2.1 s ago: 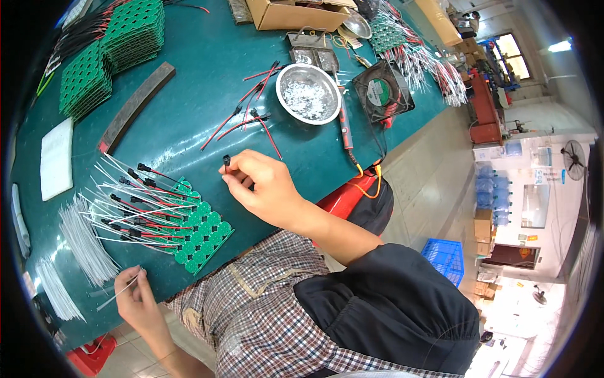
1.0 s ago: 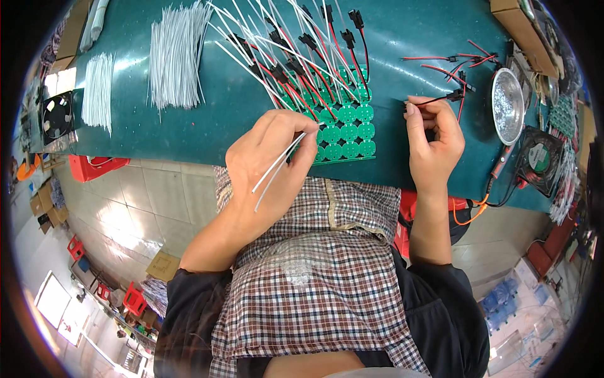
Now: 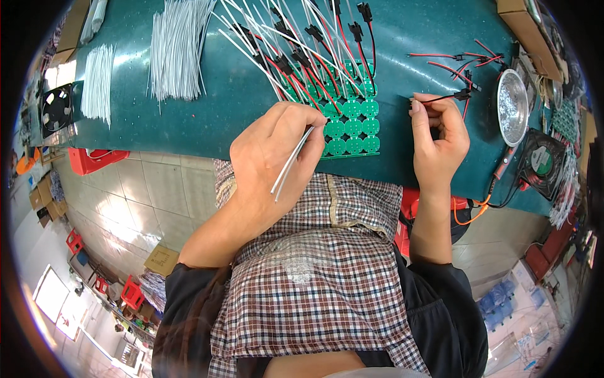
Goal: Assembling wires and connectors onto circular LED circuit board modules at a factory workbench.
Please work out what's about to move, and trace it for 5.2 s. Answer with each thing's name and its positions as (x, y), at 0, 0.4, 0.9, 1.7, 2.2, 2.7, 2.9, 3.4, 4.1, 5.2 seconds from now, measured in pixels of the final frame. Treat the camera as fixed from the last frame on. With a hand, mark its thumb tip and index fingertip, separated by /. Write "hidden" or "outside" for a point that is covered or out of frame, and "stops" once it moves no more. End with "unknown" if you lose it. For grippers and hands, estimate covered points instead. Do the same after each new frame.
red and black connector lead: (444, 97) (446, 96) (436, 127) (393, 140) (382, 102) (357, 77) (358, 77) (347, 73) stops
red and black connector lead: (436, 55) (436, 55) (436, 55) (436, 55) (436, 55) (436, 55) (436, 55) (436, 55) (440, 101) (453, 94)
pair of white wires: (293, 158) (293, 128) (311, 80) hidden hidden hidden hidden hidden hidden hidden
pair of white wires: hidden hidden hidden hidden hidden hidden (153, 66) (150, 68) (175, 115) (302, 147)
left hand: (312, 127)/(313, 121) (327, 126)/(319, 122) (325, 117)/(316, 116) (137, 85)/(132, 91) (107, 98)/(103, 104) (146, 76)/(144, 81) (159, 70)/(155, 80) (155, 75)/(152, 83) (212, 107)/(214, 97) (332, 125)/(329, 118)
right hand: (414, 104)/(418, 102) (416, 103)/(421, 102) (397, 120)/(400, 114) (376, 128)/(378, 119) (370, 116)/(373, 107) (367, 114)/(377, 114) (380, 119)/(387, 118) (456, 74)/(458, 62) (431, 114)/(444, 119) (444, 115)/(448, 116)

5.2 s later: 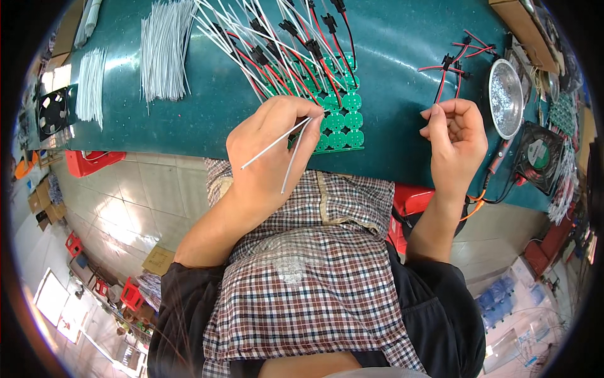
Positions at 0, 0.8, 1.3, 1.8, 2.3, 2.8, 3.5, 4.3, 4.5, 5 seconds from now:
red and black connector lead: (441, 85) (446, 84) (447, 99) (396, 133) (394, 137) (395, 133) (371, 73) (359, 70) stops
pair of white wires: (285, 144) (287, 134) (311, 81) (317, 72) hidden hidden hidden hidden hidden hidden
pair of white wires: hidden hidden hidden hidden hidden hidden (148, 73) (124, 86) (112, 95) (166, 128)
left hand: (315, 120)/(311, 114) (320, 118)/(316, 113) (327, 109)/(315, 108) (325, 111)/(310, 111) (119, 85)/(114, 92) (102, 102)/(98, 108) (149, 74)/(147, 78) (129, 85)/(129, 89) (135, 94)/(134, 90) (218, 113)/(218, 107)
right hand: (432, 108)/(437, 109) (432, 106)/(437, 104) (417, 106)/(420, 100) (377, 121)/(377, 113) (378, 122)/(379, 115) (383, 120)/(383, 112) (370, 110)/(374, 95) (460, 100)/(468, 101) (457, 86)/(462, 80) (444, 69)/(448, 68)

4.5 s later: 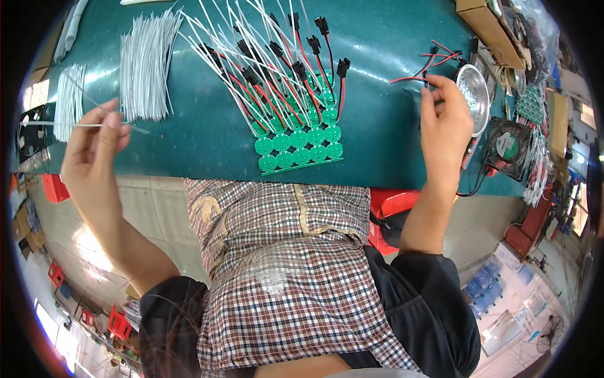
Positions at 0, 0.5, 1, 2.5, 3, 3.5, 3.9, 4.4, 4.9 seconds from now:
red and black connector lead: (412, 78) (404, 77) (395, 119) (390, 114) (390, 114) (391, 115) (399, 114) (413, 111) (369, 165)
pair of white wires: (90, 119) (148, 154) (272, 145) (282, 153) (305, 161) (301, 118) (291, 92) (310, 68) (332, 66)
left hand: (112, 118)/(111, 114) (198, 136)/(198, 130) (309, 134)/(311, 126) (304, 133)/(309, 127) (307, 130)/(314, 126) (316, 131)/(319, 123) (319, 120)/(309, 116) (322, 115)/(306, 114) (185, 104)/(177, 99)
right hand: (424, 91)/(428, 85) (411, 77)/(415, 75) (398, 111)/(397, 98) (383, 115)/(388, 107) (383, 115)/(388, 108) (383, 115)/(388, 108) (387, 114)/(392, 109) (387, 114)/(390, 111) (351, 147)/(352, 140)

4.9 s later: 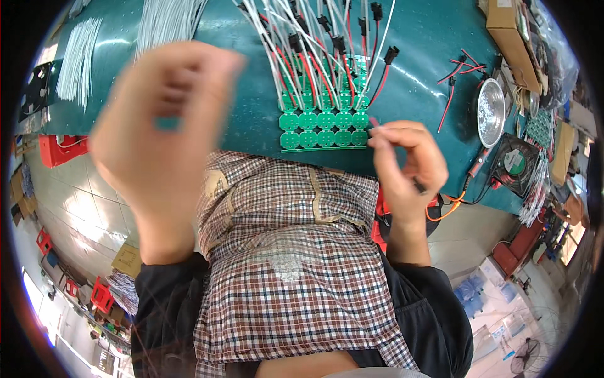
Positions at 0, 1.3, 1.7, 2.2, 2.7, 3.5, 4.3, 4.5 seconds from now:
red and black connector lead: (396, 156) (322, 138) (282, 91) stops
red and black connector lead: (446, 105) (446, 105) (446, 105) (446, 105) (451, 89) (435, 105) hidden hidden
pair of white wires: hidden hidden (114, 65) (151, 105) (211, 160) (224, 159) (233, 166) (235, 163)
left hand: (217, 61)/(209, 54) (148, 46)/(144, 54) (120, 61)/(121, 53) (197, 107)/(197, 97) (257, 137)/(258, 126) (269, 135)/(269, 127) (271, 138)/(271, 129) (274, 135)/(273, 128)
right hand: (376, 137)/(380, 129) (309, 138)/(312, 131) (296, 130)/(301, 121) (392, 111)/(400, 111) (449, 86)/(451, 91) (436, 97)/(436, 102) unknown

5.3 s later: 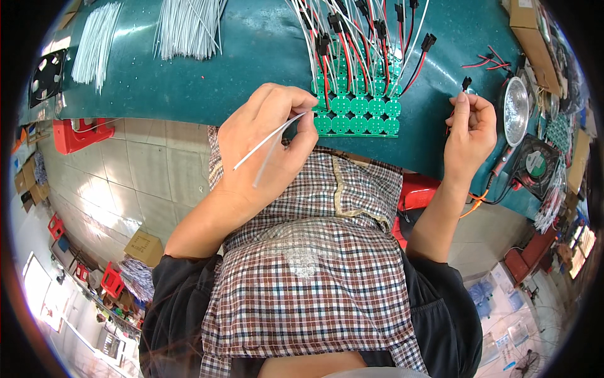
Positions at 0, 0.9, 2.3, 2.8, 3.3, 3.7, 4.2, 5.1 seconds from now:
red and black connector lead: (460, 102) (466, 109) (383, 143) (380, 142) (364, 106) (349, 90) hidden hidden
pair of white wires: (271, 142) (307, 55) (315, 60) (315, 60) (315, 60) hidden hidden hidden
pair of white wires: hidden hidden hidden hidden (161, 31) (158, 35) (153, 39) (225, 84)
left hand: (306, 116)/(308, 105) (315, 112)/(304, 98) (113, 40)/(109, 43) (174, 24)/(168, 34) (169, 30)/(164, 42) (159, 45)/(155, 45) (152, 56)/(151, 58) (238, 77)/(237, 71)
right hand: (460, 95)/(460, 98) (449, 110)/(453, 108) (364, 131)/(368, 123) (361, 130)/(366, 122) (351, 117)/(359, 110) (348, 114)/(360, 108) (472, 64)/(488, 61) (446, 73)/(450, 73)

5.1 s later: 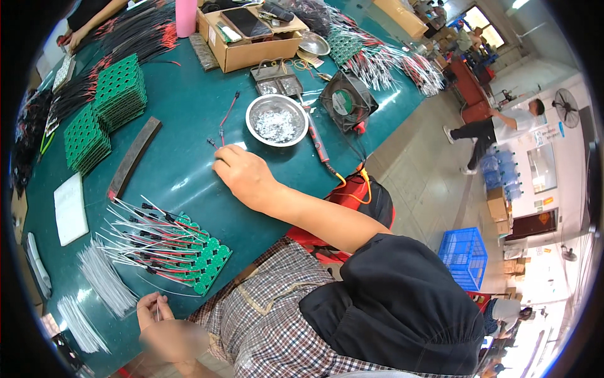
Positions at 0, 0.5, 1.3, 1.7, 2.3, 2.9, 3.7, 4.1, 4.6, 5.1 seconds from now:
red and black connector lead: (215, 147) (217, 150) (219, 154) (220, 154) (224, 154) (252, 169) (236, 168) (219, 166) (220, 193) (239, 206)
pair of white wires: (158, 307) (170, 332) (196, 310) (187, 298) (174, 287) (188, 303) (160, 282) (151, 277) hidden hidden
left hand: (159, 299)/(156, 296) (177, 299)/(173, 293) (199, 285)/(192, 287) (198, 283)/(191, 284) (197, 283)/(189, 284) (195, 283)/(187, 286) (191, 281)/(183, 280) (181, 282)/(176, 286) (152, 297)/(145, 309) (151, 298)/(149, 306)
right hand: (223, 174)/(224, 171) (239, 159)/(239, 159) (232, 165)/(230, 160) (232, 164)/(229, 159) (246, 165)/(251, 159) (251, 158)/(252, 153) (248, 172)/(248, 165) (237, 188)/(238, 183) (230, 209)/(233, 202) (240, 205)/(239, 200)

